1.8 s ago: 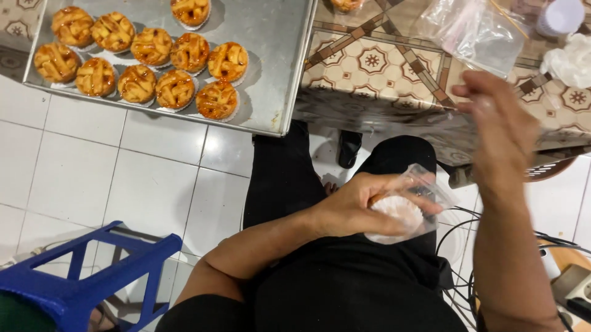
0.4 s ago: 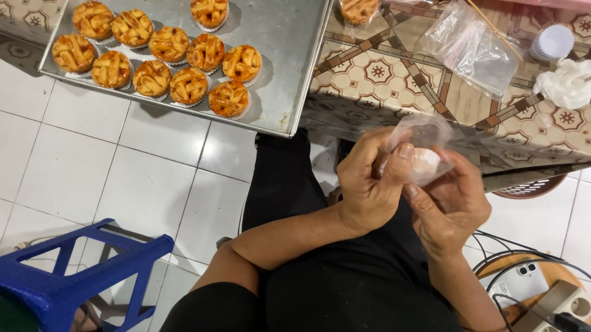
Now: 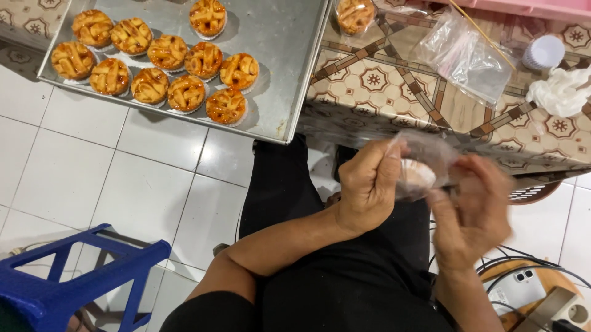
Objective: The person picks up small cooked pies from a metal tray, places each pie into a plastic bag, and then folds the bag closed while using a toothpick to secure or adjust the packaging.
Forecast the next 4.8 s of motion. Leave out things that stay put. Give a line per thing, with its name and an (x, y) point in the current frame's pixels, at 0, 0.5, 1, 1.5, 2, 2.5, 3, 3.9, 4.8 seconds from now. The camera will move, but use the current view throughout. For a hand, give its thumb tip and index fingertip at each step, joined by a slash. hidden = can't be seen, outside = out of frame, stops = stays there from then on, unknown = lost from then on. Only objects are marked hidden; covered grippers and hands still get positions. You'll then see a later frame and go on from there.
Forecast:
small pie in clear plastic bag: (417, 171) (410, 206) (403, 214) (402, 207) (401, 214) (402, 213) (404, 212) (403, 218) (395, 167)
left hand: (398, 154)/(407, 151) (406, 191)/(406, 191) (400, 205)/(395, 203) (394, 198)/(387, 201) (398, 203)/(399, 198) (397, 203)/(386, 203) (401, 204)/(396, 204) (398, 207)/(393, 212) (382, 143)/(391, 145)
right hand: (435, 185)/(470, 158) (425, 187)/(420, 172) (417, 188)/(420, 198) (415, 195)/(415, 187) (414, 181)/(422, 196) (414, 191)/(412, 187) (429, 181)/(431, 187) (421, 191)/(420, 197) (393, 190)/(407, 153)

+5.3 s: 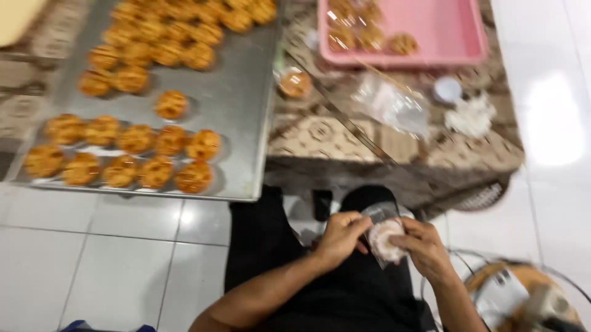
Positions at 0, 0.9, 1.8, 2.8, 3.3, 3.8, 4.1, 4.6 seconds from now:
small pie in clear plastic bag: (386, 237) (391, 251) (393, 260) (394, 250) (396, 245) (399, 234) (391, 221) (383, 208)
crumpled white tissue: (471, 114) (458, 159) (389, 223) (413, 206) (392, 217) (406, 206) (483, 177) (471, 140)
left hand: (368, 222)/(370, 232) (376, 234)/(380, 242) (378, 230)/(382, 238) (381, 234)/(382, 242) (381, 226)/(377, 235) (383, 220)/(383, 227) (374, 210)/(379, 217) (355, 195)/(357, 200)
right hand: (395, 240)/(386, 229) (453, 172)/(463, 159) (385, 236)/(389, 229) (412, 223)/(405, 199) (389, 232)/(388, 231) (401, 219)/(410, 223) (502, 190)/(501, 196) (481, 141)/(488, 129)

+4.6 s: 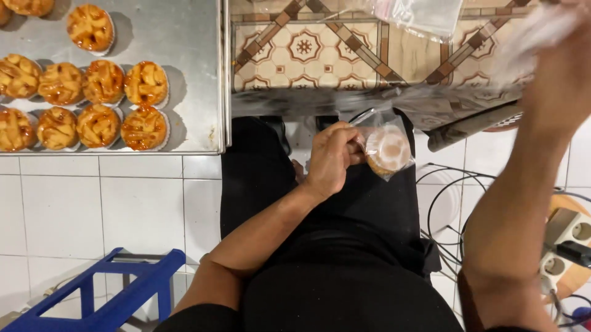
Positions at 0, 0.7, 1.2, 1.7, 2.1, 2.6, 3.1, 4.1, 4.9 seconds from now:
small pie in clear plastic bag: (387, 148) (373, 118) (371, 123) (399, 160) (416, 173) (394, 186) (384, 193) (391, 204) (391, 204)
crumpled white tissue: (534, 37) (504, 33) (528, 3) (531, 21) (531, 21) hidden hidden hidden hidden
left hand: (351, 134)/(353, 141) (331, 123)/(343, 122) (339, 131)/(348, 147) (368, 158)/(353, 91) (381, 199)/(368, 206) (373, 168)/(377, 171) (378, 168)/(383, 172) (391, 177)/(387, 180) (388, 179)/(393, 179)
right hand: (546, 35)/(567, 12) outside (502, 24)/outside (409, 186)/(393, 134) (384, 175)/(418, 142) (370, 198)/(403, 173) (389, 172)/(386, 163) (397, 178)/(399, 174) (401, 175)/(400, 178)

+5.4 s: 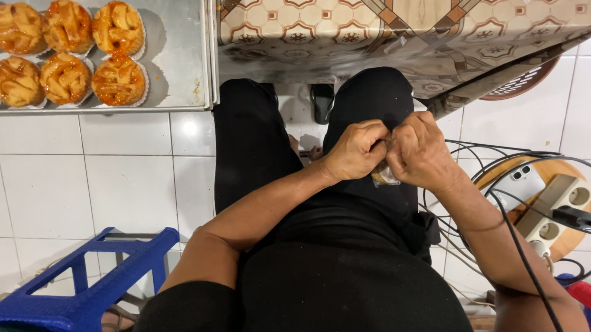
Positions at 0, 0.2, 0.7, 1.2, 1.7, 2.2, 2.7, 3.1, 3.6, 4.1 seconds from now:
small pie in clear plastic bag: (385, 170) (386, 169) (389, 162) (393, 153) (387, 162) (389, 160) (388, 159) (393, 149) (383, 147) (374, 134)
left hand: (385, 145)/(383, 147) (386, 143)/(386, 147) (387, 137)/(389, 143) (386, 134)/(389, 139) (390, 134)/(390, 142) (386, 136)/(386, 141) (383, 136)/(382, 141) (379, 139)/(377, 141) (362, 137)/(362, 138) (353, 126)/(354, 128)
right hand: (395, 139)/(396, 139) (396, 138)/(397, 138) (406, 135)/(404, 137) (422, 126)/(416, 123) (402, 131)/(398, 136) (399, 131)/(399, 138) (400, 126)/(398, 132) (452, 103)/(444, 98) outside outside

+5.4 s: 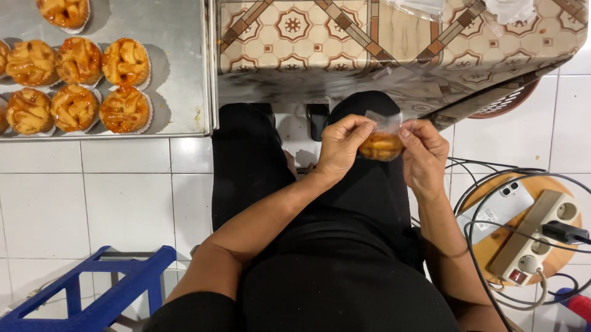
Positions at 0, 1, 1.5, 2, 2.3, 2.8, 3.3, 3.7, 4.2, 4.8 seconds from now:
small pie in clear plastic bag: (381, 141) (383, 156) (381, 155) (382, 154) (382, 154) (382, 156) (376, 158) (378, 156) (387, 172) (404, 199)
left hand: (372, 126)/(376, 125) (372, 155)/(369, 160) (366, 155)/(362, 159) (366, 155)/(370, 140) (362, 154)/(376, 139) (362, 148)/(375, 140) (369, 152)/(373, 139) (350, 145)/(361, 130) (378, 184)/(390, 148) (382, 197)/(402, 185)
right hand: (403, 130)/(402, 127) (403, 157)/(395, 172) (402, 156)/(395, 171) (404, 155)/(403, 167) (402, 154)/(406, 152) (443, 145)/(429, 141) (386, 135)/(387, 125) (398, 131)/(388, 122) (397, 145)/(384, 146) (429, 159)/(404, 160)

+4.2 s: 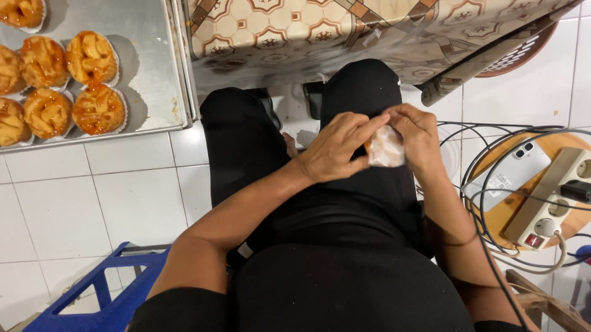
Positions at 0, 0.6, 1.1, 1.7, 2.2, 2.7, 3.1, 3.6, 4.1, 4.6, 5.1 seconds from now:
small pie in clear plastic bag: (385, 146) (402, 173) (412, 181) (419, 192) (413, 203) (421, 211) (435, 212) (433, 192) (424, 157) (393, 38) outside
left hand: (376, 159)/(386, 118) (377, 172)/(396, 156) (401, 181)/(418, 168) (411, 208)/(412, 179) (403, 202)/(410, 182) (402, 196)/(416, 192) (400, 190)/(429, 194) (411, 207)/(429, 165) (434, 208)/(407, 112) (394, 42)/(391, 15) outside
right hand: (394, 115)/(380, 117) (428, 126)/(401, 130) (434, 175)/(437, 159) (442, 236)/(438, 169) (413, 209)/(431, 171) (434, 229)/(464, 153) (426, 224)/(443, 172) (438, 204)/(469, 167) (450, 165)/(471, 125) outside outside

